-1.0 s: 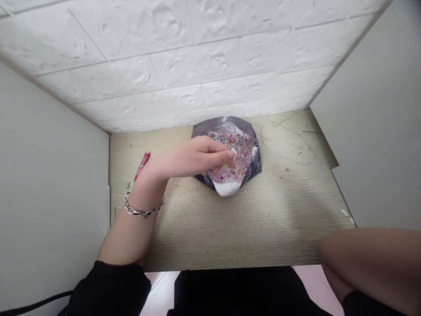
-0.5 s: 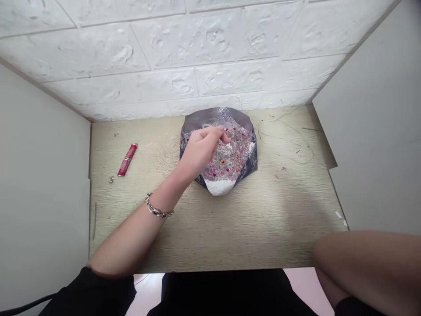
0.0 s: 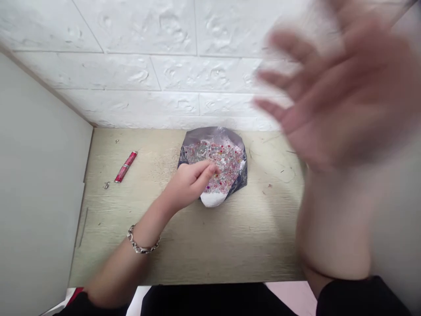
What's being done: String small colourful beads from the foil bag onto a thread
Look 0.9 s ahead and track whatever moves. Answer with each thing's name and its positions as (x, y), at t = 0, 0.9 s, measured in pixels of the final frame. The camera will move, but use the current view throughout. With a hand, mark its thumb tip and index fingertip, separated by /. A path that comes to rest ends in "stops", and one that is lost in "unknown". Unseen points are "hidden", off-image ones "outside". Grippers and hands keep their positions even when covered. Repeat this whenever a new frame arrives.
left hand: (215, 169)/(217, 177) (211, 174)/(209, 182)
right hand: (255, 89)/(228, 92) (220, 148)/(222, 157)

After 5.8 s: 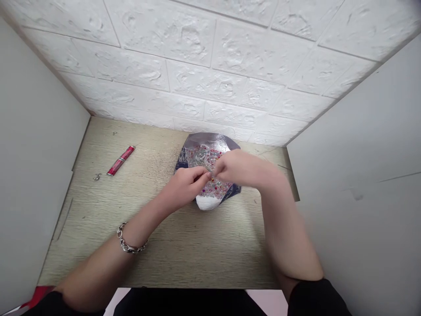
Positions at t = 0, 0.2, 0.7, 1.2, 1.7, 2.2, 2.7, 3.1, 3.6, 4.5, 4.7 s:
left hand: (211, 176)/(203, 189) (211, 175)/(206, 186) (211, 174)/(207, 187) (210, 174)/(204, 186) (210, 174)/(205, 186) (209, 174)/(203, 187) (208, 173)/(202, 186) (209, 175)/(204, 187) (209, 175)/(204, 187) (212, 171)/(212, 183) (212, 173)/(210, 184)
right hand: (225, 181)/(221, 185) (232, 166)/(227, 165) (226, 174)/(226, 167) (232, 172)/(228, 169) (231, 174)/(227, 172) (229, 177)/(226, 170) (228, 175)/(231, 178) (233, 170)/(232, 175) (229, 177)/(227, 173) (218, 171)/(215, 174) (217, 172)/(213, 175)

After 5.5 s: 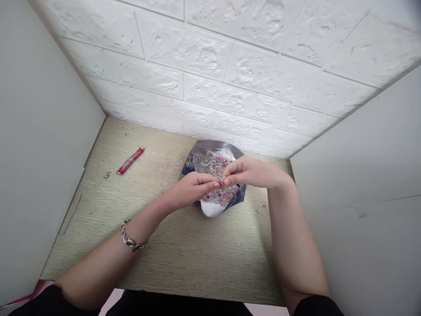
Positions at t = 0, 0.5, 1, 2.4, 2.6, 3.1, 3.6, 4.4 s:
thin clear beading thread: (220, 183) (221, 183) (220, 181) (216, 173) (216, 174) (216, 176) stops
left hand: (221, 185)/(219, 195) (222, 185)/(215, 197) (221, 182)/(224, 190) (216, 173)/(219, 181) (216, 173)/(219, 181) (218, 177)/(222, 184) (218, 178)/(209, 192) (218, 179)/(208, 192)
right hand: (226, 185)/(223, 187) (225, 186)/(223, 188) (226, 174)/(223, 174) (233, 180)/(232, 182) (231, 175)/(229, 178) (221, 176)/(220, 173) (220, 179)/(219, 176) (220, 181)/(217, 178)

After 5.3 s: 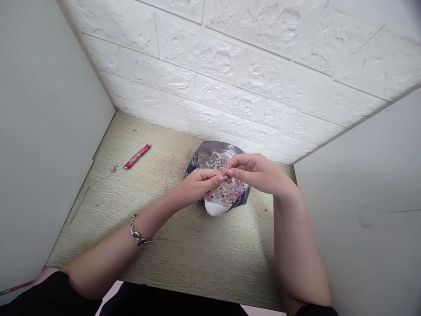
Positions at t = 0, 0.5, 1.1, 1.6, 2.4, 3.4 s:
thin clear beading thread: (224, 176) (224, 176) (225, 174) (225, 173) (226, 174) (256, 163)
left hand: (227, 178)/(225, 188) (226, 177)/(225, 187) (225, 180)/(229, 183) (226, 177)/(229, 180) (226, 179)/(231, 176) (227, 183)/(232, 184)
right hand: (229, 173)/(227, 177) (229, 174)/(227, 177) (232, 172)/(228, 175) (232, 171)/(230, 174) (232, 171)/(231, 175) (297, 141)/(297, 142)

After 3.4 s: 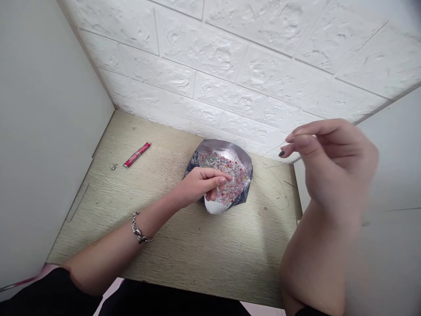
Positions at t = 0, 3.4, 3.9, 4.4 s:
thin clear beading thread: (257, 161) (275, 183) (271, 227) (245, 181)
left hand: (227, 181)/(232, 182) (191, 155)/(188, 147) (240, 213)/(244, 216) (226, 180)/(234, 198)

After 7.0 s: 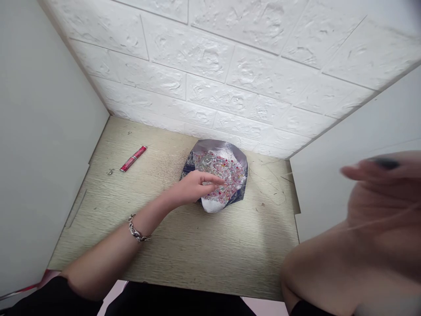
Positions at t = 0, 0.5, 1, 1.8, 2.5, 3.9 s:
thin clear beading thread: (289, 211) (267, 208) (267, 170) (220, 182) (227, 174) (240, 165)
left hand: (218, 187)/(224, 185) (229, 204)/(235, 204) (226, 190)/(226, 197) (220, 183)/(224, 189) (212, 175)/(226, 184) (222, 184)/(224, 189)

